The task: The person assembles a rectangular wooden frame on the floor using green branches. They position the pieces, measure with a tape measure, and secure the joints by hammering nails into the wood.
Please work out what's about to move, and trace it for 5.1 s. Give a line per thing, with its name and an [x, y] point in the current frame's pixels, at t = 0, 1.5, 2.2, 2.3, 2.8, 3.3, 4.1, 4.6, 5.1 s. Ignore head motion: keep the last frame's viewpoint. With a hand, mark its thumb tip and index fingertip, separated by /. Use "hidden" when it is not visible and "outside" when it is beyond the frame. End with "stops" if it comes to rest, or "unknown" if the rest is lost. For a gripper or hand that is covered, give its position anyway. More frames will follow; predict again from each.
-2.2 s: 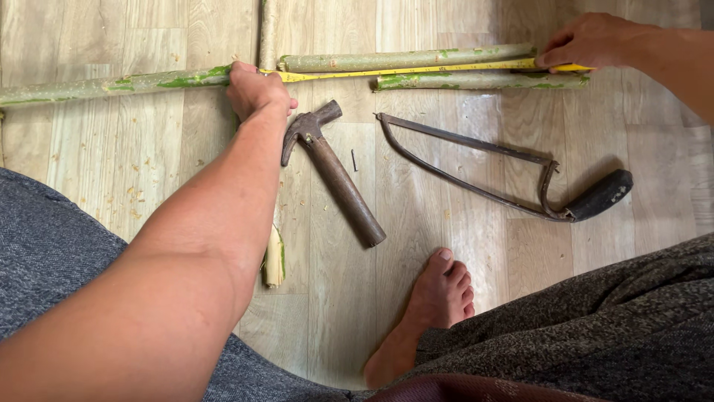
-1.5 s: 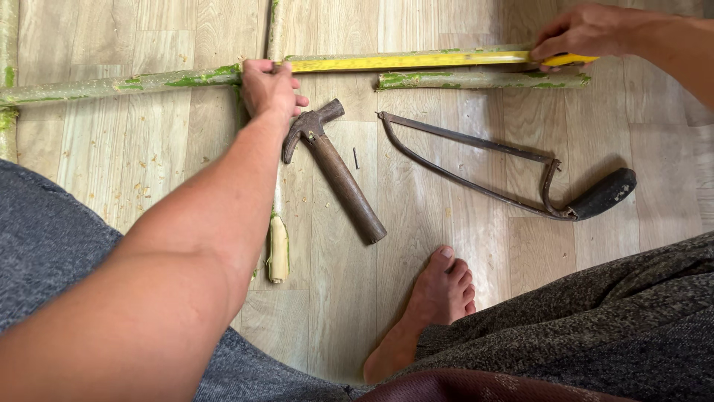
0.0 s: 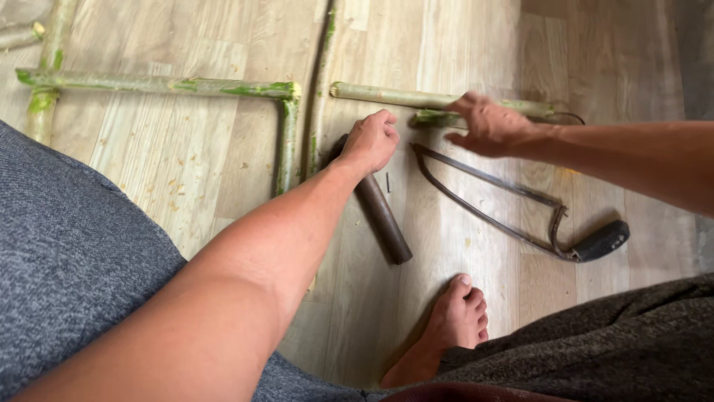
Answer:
thick pale green branch: [444, 102] [461, 100] [513, 101] [505, 93] [468, 93] [454, 85] [457, 80] [454, 90] [461, 80]
thin green branch with peeled bark: [498, 119] [485, 136] stops
claw hammer: [373, 199] [404, 197] [439, 177] [440, 171] [441, 161] [427, 147] stops
left hand: [392, 132]/[392, 121] [395, 155]/[385, 125] [395, 174]/[370, 138] [396, 172]/[371, 136] [400, 162]/[371, 126] [363, 139]/[345, 123] [345, 163]/[325, 141] [347, 156]/[323, 140] [348, 157]/[327, 137]
right hand: [447, 136]/[452, 110] [493, 128]/[506, 105] [489, 121]/[493, 106] [485, 118]/[486, 104] [461, 107]/[465, 95] [451, 105]/[456, 91] [453, 100]/[448, 88] [454, 113]/[453, 97] [462, 104]/[463, 89]

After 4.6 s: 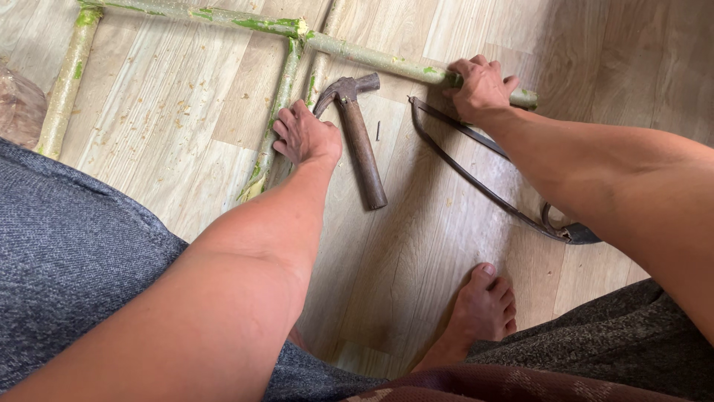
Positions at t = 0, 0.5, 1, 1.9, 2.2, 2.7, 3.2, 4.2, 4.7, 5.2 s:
thick pale green branch: [422, 71] [432, 61] [431, 63] [427, 54] [418, 68] stops
small dark nail: hidden hidden hidden hidden hidden hidden [133, 220] [178, 214] [239, 135] [293, 119]
left hand: [324, 127]/[301, 107] [325, 128]/[306, 105] [321, 133]/[306, 103] [322, 127]/[304, 84] [327, 120]/[309, 90] [323, 112]/[309, 90] [232, 140]/[220, 134] [190, 211]/[180, 224] [253, 134]/[245, 127] [308, 112]/[305, 108]
right hand: [449, 91]/[452, 72] [461, 80]/[466, 63] [446, 86]/[461, 64] [434, 83]/[456, 37] [420, 82]/[430, 69] [369, 91]/[377, 82] [306, 113]/[305, 108] [266, 148]/[278, 140] [277, 126]/[275, 120] [358, 134]/[379, 111]

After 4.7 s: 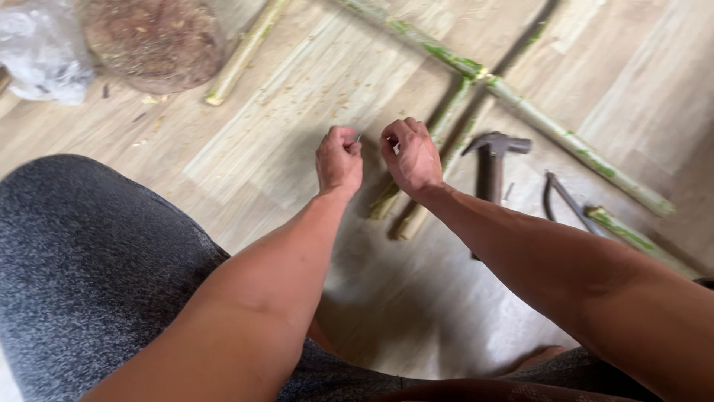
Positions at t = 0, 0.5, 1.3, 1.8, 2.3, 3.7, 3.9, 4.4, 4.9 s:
thick pale green branch: [580, 148] [580, 148] [580, 148] [580, 148] [580, 148] [599, 146] stops
claw hammer: [490, 188] [482, 188] [590, 156] [558, 142] [556, 149] [566, 123] [568, 122] [560, 129] [552, 132]
small dark nail: [357, 138] [412, 142] [482, 86] [487, 91] [485, 100] [485, 89] stops
left hand: [357, 142]/[352, 133] [417, 141]/[414, 136] [475, 89]/[474, 85] [491, 95]/[490, 92] [484, 103]/[488, 98] [477, 97]/[480, 95] [478, 98]/[480, 96] [469, 98]/[479, 96] [472, 95]/[478, 95]
right hand: [389, 143]/[389, 137] [454, 176]/[480, 162] [535, 126]/[526, 137] [525, 119]/[522, 130] [527, 115]/[522, 132] [527, 89]/[521, 112] [529, 87]/[523, 109] [520, 92]/[516, 115] [514, 95]/[508, 120]

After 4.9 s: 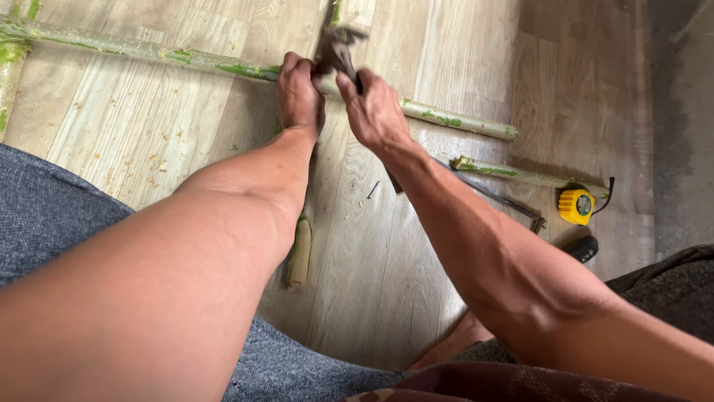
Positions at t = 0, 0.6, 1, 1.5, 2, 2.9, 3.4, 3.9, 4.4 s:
claw hammer: [367, 107] [367, 96] [374, 75] [372, 92] [370, 90] [370, 78] [369, 64] [379, 93] [409, 82]
small dark nail: [322, 68] [321, 62] [325, 59] [322, 55] [320, 58] [319, 58] [315, 54] stops
left hand: [313, 73]/[318, 72] [316, 72]/[320, 72] [317, 74]/[319, 71] [314, 66]/[314, 65] [312, 70]/[314, 69] [313, 68]/[313, 72] [311, 68]/[313, 71] [313, 73]/[310, 55] [378, 110]/[386, 73]
right hand: [343, 67]/[349, 93] [346, 52]/[350, 80] [356, 33]/[357, 60] [349, 52]/[353, 80] [346, 52]/[352, 79] [348, 32]/[351, 59] [350, 26]/[351, 51] [360, 62]/[362, 75] [394, 51]/[396, 67]

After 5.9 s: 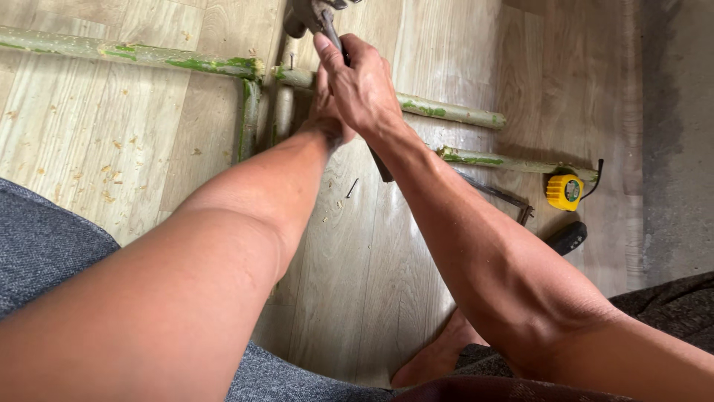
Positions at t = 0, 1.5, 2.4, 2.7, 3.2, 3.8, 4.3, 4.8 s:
thick pale green branch: [397, 102] [407, 115] [383, 108] [394, 103] [414, 104] [405, 106] [410, 111] [411, 107]
claw hammer: [351, 82] [351, 65] [380, 42] [380, 79] [385, 99] [358, 92] [365, 71] [364, 65]
small dark nail: [292, 61] [292, 61] [292, 61] [292, 61] [313, 72] [298, 67] [300, 65] [299, 61]
left hand: [369, 87]/[353, 57] [372, 100]/[377, 89] [369, 115]/[372, 98] [372, 105]/[369, 83] [324, 73]/[317, 55] [302, 67]/[304, 61] [304, 68]/[306, 70] [300, 72]/[302, 73]
right hand: [323, 37]/[334, 73] [316, 32]/[330, 60] outside/[354, 20] [366, 27]/[366, 52] [367, 64]/[375, 80] [331, 63]/[343, 79] [343, 17]/[343, 51] [343, 11]/[343, 49]

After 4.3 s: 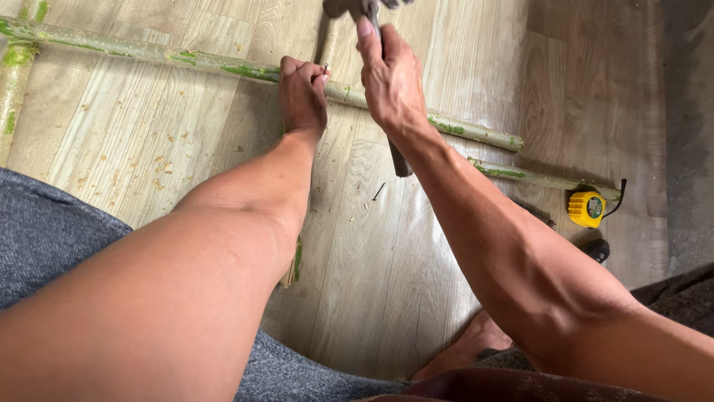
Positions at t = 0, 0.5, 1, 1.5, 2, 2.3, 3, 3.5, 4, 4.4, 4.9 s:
thick pale green branch: [424, 118] [426, 115] [425, 114] [426, 116] [419, 116] [405, 112] [408, 107] [407, 96] [402, 91] [407, 102] [406, 102]
claw hammer: [384, 78] [383, 73] [382, 67] [388, 57] [394, 92] [393, 84] [368, 85] [365, 101] [366, 99] [369, 80] [366, 102]
left hand: [323, 74]/[325, 77] [320, 78]/[321, 79] [321, 75]/[323, 78] [322, 80]/[322, 78] [325, 77]/[319, 61] [384, 124]/[389, 93] [379, 101]/[377, 85] [338, 75]/[350, 68] [370, 102]/[369, 85] [385, 103]/[379, 82] [346, 94]/[353, 78]
right hand: [365, 27]/[363, 59] [366, 21]/[363, 57] [367, 21]/[363, 54] [374, 17]/[365, 52] [387, 34]/[377, 67] [392, 24]/[384, 50] [356, 26]/[353, 61] [346, 48]/[351, 80] [348, 51]/[350, 83] [351, 26]/[351, 46] [346, 55]/[347, 85]

